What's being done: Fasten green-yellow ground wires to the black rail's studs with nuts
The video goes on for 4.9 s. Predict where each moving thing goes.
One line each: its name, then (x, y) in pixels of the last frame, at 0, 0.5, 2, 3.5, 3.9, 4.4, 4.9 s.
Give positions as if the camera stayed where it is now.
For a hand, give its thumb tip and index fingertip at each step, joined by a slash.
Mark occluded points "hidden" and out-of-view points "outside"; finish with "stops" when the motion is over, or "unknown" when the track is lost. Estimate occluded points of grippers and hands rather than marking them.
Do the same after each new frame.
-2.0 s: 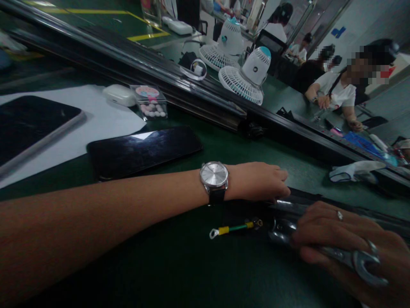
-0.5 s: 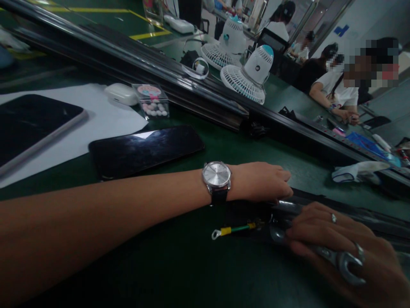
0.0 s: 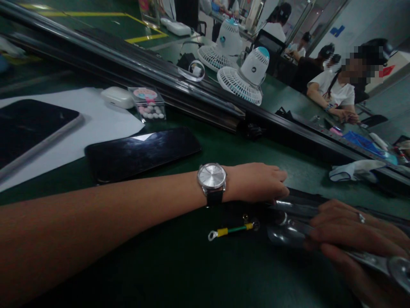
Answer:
silver open-end wrench: (346, 250) (378, 207) (304, 184) (304, 185) stops
left hand: (273, 200)/(274, 199) (271, 198)/(271, 197) (249, 212)/(250, 215) (256, 221)/(254, 219) (256, 221)/(256, 220) stops
right hand: (321, 247)/(312, 243) (344, 203)/(345, 205) (296, 187)/(288, 193) (296, 187)/(290, 195) (296, 188)/(289, 194) stops

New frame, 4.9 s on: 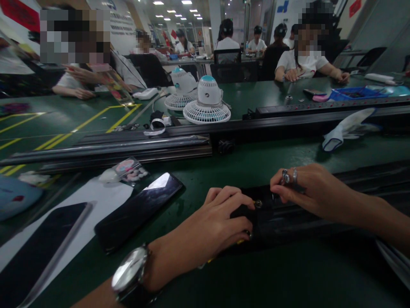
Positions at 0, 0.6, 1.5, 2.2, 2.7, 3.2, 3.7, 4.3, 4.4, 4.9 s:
silver open-end wrench: (282, 182) (282, 181) (286, 182) (278, 196) (280, 197) (281, 204) (282, 196) (287, 195) (287, 195) (284, 205)
left hand: (248, 233)/(251, 235) (249, 238)/(260, 227) (251, 240)/(257, 202) (252, 240)/(257, 204) (251, 241)/(257, 206) (250, 237)/(258, 208) (251, 242)/(258, 207) (246, 223)/(260, 204) (250, 228)/(260, 205) (251, 235)/(259, 208)
right hand: (273, 189)/(274, 195) (273, 189)/(274, 194) (274, 186)/(273, 192) (267, 199)/(266, 202) (270, 201)/(269, 204) (274, 210)/(269, 211) (271, 201)/(269, 202) (277, 200)/(273, 203) (275, 201)/(275, 203) (276, 211)/(271, 212)

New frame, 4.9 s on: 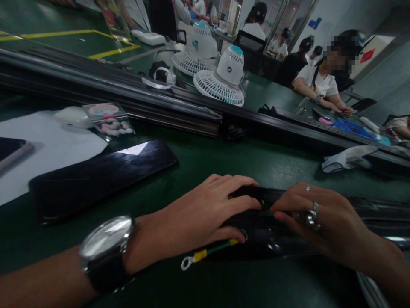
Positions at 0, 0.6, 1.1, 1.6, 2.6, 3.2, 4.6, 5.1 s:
silver open-end wrench: (293, 215) (295, 187) (296, 202) (295, 194) (297, 196) (288, 204) (296, 198) (293, 203)
left hand: (245, 238)/(261, 210) (244, 232)/(261, 208) (244, 240)/(259, 211) (245, 237)/(261, 211) (244, 223)/(260, 211) (247, 230)/(263, 211) stops
right hand: (282, 218)/(276, 218) (282, 190)/(279, 194) (275, 205)/(274, 205) (276, 194)/(277, 202) (278, 195)/(277, 202) (275, 206)/(271, 211) (277, 198)/(276, 204) (277, 207)/(273, 207)

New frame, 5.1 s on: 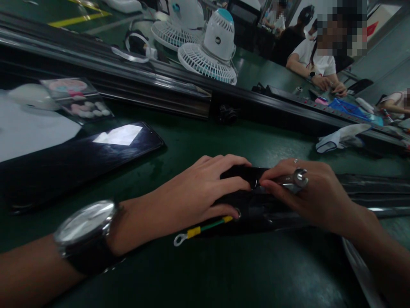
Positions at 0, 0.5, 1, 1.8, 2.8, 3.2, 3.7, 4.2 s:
silver open-end wrench: (283, 181) (291, 178) (291, 191) (292, 193) (298, 185) (292, 179) (290, 186) (300, 187)
left hand: (236, 211)/(252, 192) (238, 218)/(255, 188) (234, 201)/(253, 189) (235, 206)/(254, 188) (232, 199)/(255, 189) (237, 219)/(255, 188) (234, 203)/(262, 185) (239, 209)/(265, 176)
right hand: (268, 186)/(264, 186) (270, 183)/(268, 182) (277, 192)/(263, 194) (277, 192)/(264, 195) (278, 190)/(270, 188) (270, 183)/(271, 185) (271, 196)/(268, 192) (286, 190)/(272, 190)

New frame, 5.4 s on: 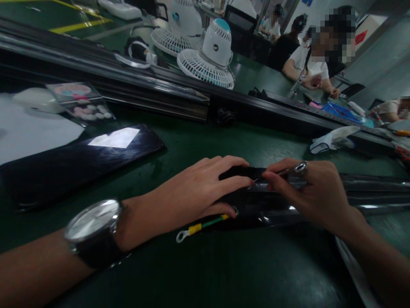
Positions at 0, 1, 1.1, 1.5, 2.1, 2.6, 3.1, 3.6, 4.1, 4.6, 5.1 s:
silver open-end wrench: (282, 173) (281, 170) (281, 170) (278, 175) (282, 171) (284, 172) (286, 171) (282, 168) (276, 166) (278, 167) (280, 166)
left hand: (234, 211)/(253, 185) (238, 216)/(255, 186) (238, 217)/(255, 185) (235, 212)/(253, 184) (240, 216)/(253, 185) (227, 216)/(261, 185) (224, 216)/(259, 192) (235, 216)/(241, 211) (235, 210)/(236, 208) (233, 211)/(240, 217) (235, 213)/(235, 208)
right hand: (267, 176)/(267, 180) (267, 172)/(267, 178) (266, 172)/(266, 178) (263, 179)/(261, 183) (266, 174)/(267, 179) (269, 174)/(268, 179) (271, 174)/(270, 180) (265, 170)/(265, 177) stops

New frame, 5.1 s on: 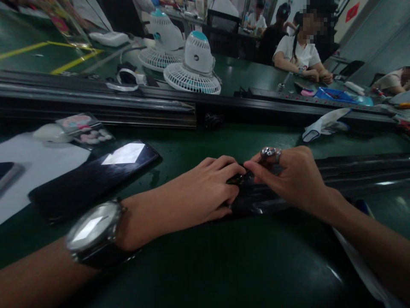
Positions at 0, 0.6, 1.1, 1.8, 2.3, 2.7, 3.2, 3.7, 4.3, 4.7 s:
silver open-end wrench: (262, 160) (254, 177) (260, 160) (267, 163) (272, 157) (274, 155) (273, 155) (273, 153) (271, 159) (272, 158)
left hand: (229, 208)/(229, 204) (232, 209)/(233, 208) (231, 210)/(229, 202) (227, 209)/(232, 209) (215, 172)/(214, 177) (215, 172)/(212, 178) (223, 171)/(225, 175) (222, 171)/(226, 176) (221, 172)/(226, 175) (221, 172)/(223, 177)
right hand: (246, 164)/(250, 169) (247, 183)/(242, 183) (247, 165)/(250, 169) (255, 168)/(252, 173) (262, 159)/(259, 168) (264, 157)/(262, 167) (261, 157)/(262, 167) (260, 154)/(261, 164) (260, 160)/(259, 167) (259, 162)/(259, 168)

